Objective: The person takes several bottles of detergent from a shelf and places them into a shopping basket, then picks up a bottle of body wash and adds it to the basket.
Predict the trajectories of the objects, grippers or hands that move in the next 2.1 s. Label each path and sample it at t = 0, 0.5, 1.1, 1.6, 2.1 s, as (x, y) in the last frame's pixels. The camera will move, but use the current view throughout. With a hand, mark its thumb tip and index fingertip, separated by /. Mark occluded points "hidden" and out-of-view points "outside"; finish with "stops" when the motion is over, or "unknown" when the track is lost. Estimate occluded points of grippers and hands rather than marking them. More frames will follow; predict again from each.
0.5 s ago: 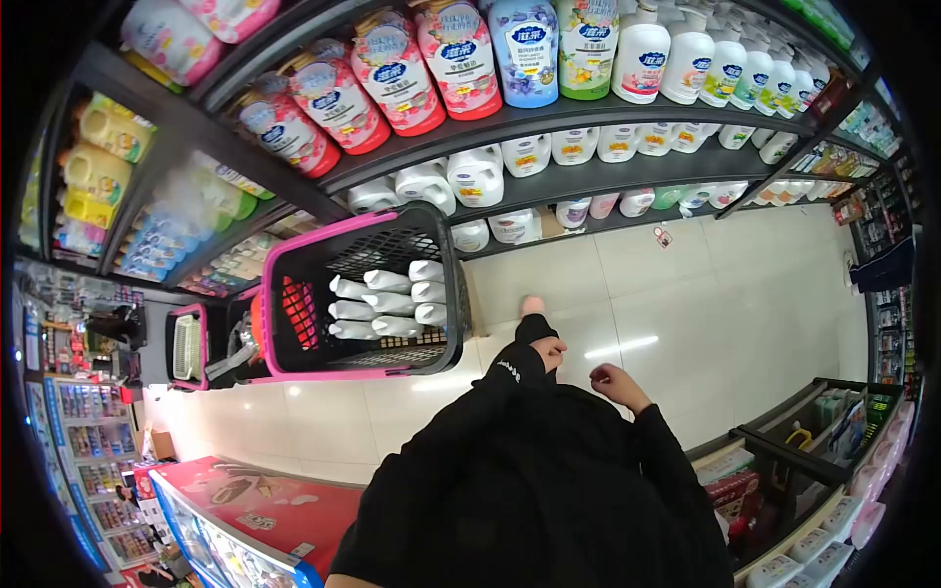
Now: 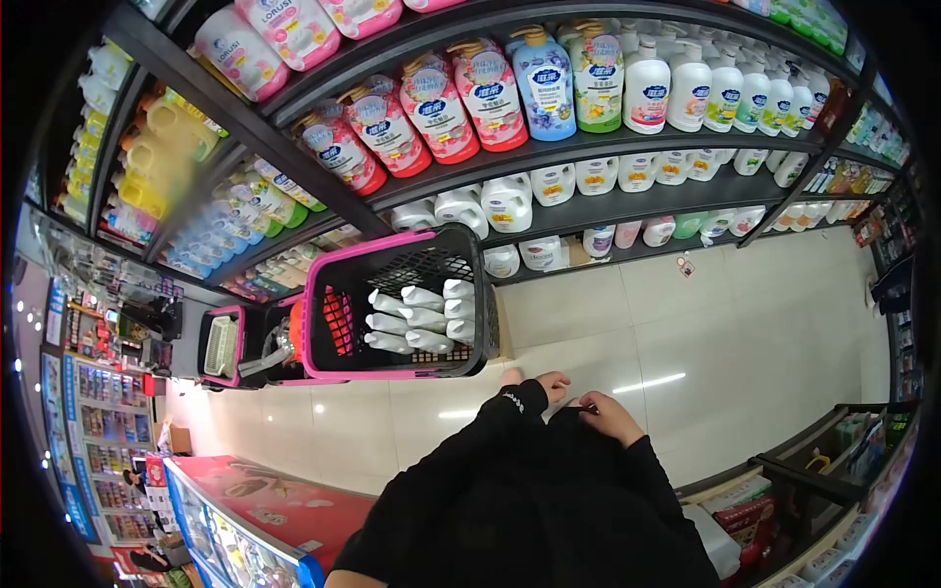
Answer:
left hand: (567, 392)/(568, 383) (472, 343)/(478, 331) (393, 335)/(396, 330) (402, 342)/(404, 339) (443, 344)/(445, 341)
right hand: (582, 417)/(584, 406) (522, 406)/(523, 394) (408, 382)/(409, 372) (439, 358)/(442, 352) (467, 348)/(482, 335)

